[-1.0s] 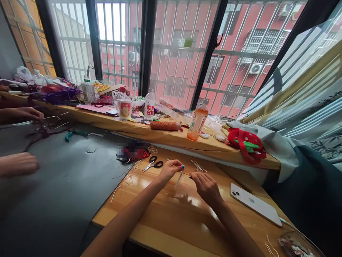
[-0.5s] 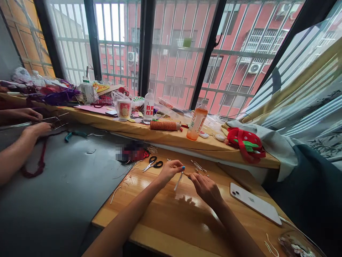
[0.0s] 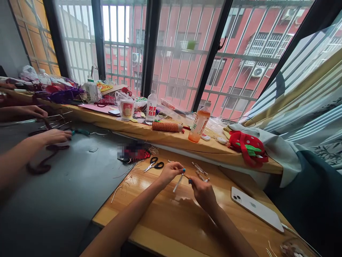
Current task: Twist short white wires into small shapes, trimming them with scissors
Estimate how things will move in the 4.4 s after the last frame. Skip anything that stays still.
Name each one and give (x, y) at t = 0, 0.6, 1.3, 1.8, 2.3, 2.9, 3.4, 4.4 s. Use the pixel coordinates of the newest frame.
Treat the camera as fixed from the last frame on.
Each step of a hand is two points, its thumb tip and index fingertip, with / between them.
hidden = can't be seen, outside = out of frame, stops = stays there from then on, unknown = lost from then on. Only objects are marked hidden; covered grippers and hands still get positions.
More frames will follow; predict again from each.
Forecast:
short white wire piece: (178, 182) (184, 179) (195, 193) (194, 172) (199, 174) (183, 166) (180, 163) (182, 164)
thin yellow-handled tool: (190, 180) (194, 176) (200, 174) (216, 170) (219, 174) (204, 175) (193, 176) (191, 179)
left hand: (186, 170)/(184, 172) (187, 170)/(188, 171) (187, 182)/(188, 181) (186, 169)/(184, 171) (189, 171)/(191, 180) (188, 169)/(187, 173) (182, 164)/(181, 169) (183, 166)/(183, 172)
right hand: (191, 180)/(189, 183) (193, 176)/(191, 183) (196, 180)/(199, 188) (208, 168)/(201, 165) (209, 169)/(205, 170) (192, 174)/(193, 171) (195, 177)/(191, 172) (195, 180)/(189, 175)

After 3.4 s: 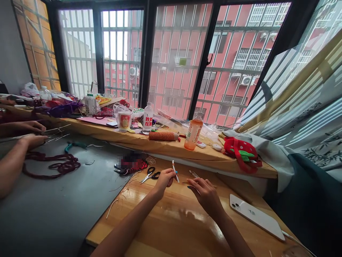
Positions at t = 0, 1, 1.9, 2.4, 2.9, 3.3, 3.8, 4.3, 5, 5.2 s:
short white wire piece: (175, 171) (178, 173) (187, 178) (191, 191) (187, 188) (182, 180) (176, 187) (175, 187) (175, 183) (176, 181)
thin yellow-handled tool: (189, 184) (188, 187) (190, 190) (190, 190) (190, 190) (189, 190) (189, 195) (185, 197) (184, 192) (183, 189)
left hand: (178, 173)/(177, 178) (179, 175)/(179, 181) (186, 185)/(187, 185) (186, 191)/(191, 190) (185, 190)/(187, 189) (180, 177)/(182, 176) (179, 175)/(178, 177) stops
right hand: (191, 186)/(187, 180) (191, 189)/(185, 184) (194, 188)/(191, 195) (193, 199)/(196, 201) (188, 192)/(190, 194) (190, 188)/(190, 193) (185, 194)/(185, 199) (181, 197)/(180, 199) (182, 192)/(180, 194) (184, 189)/(182, 191)

